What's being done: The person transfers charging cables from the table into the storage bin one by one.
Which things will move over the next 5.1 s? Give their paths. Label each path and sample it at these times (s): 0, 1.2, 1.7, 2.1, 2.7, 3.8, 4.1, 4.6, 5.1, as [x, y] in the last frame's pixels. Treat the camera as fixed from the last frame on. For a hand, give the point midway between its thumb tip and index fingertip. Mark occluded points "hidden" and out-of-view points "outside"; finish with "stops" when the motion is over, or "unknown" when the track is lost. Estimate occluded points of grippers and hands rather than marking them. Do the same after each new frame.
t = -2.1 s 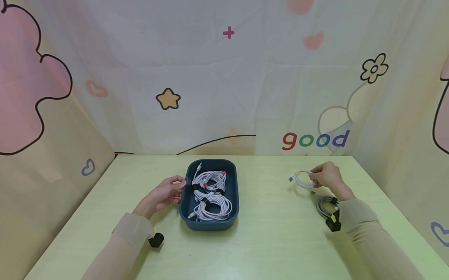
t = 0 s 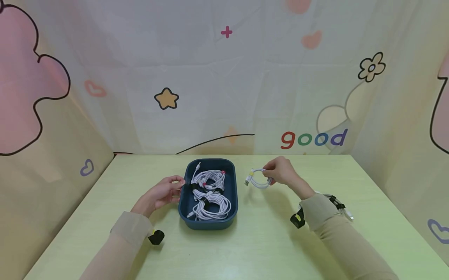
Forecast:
coiled white cable with yellow tie: [260, 179] [225, 188] [216, 198] stops
coiled gray cable with black strap: [331, 205] [331, 205] [331, 205] [331, 205] [331, 205] [329, 206] [327, 203] [320, 194] [307, 188]
right hand: [262, 171] [229, 178] [228, 174] [262, 168] [312, 174] [327, 195] [325, 190] [319, 184] [307, 180]

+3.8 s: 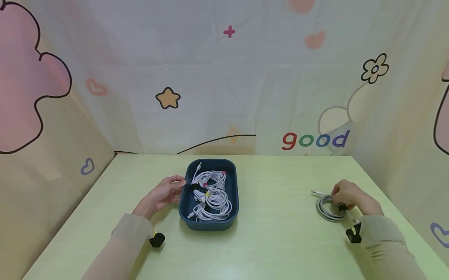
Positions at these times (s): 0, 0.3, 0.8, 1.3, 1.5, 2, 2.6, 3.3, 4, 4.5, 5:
coiled gray cable with black strap: [331, 208] [330, 205] [322, 196] [309, 190] [304, 189] [294, 184] [282, 181] [268, 178] [254, 175] [242, 174] [227, 173]
right hand: [329, 196] [327, 192] [320, 186] [309, 182] [304, 180] [295, 175] [285, 173] [272, 170] [259, 167] [248, 166] [235, 165]

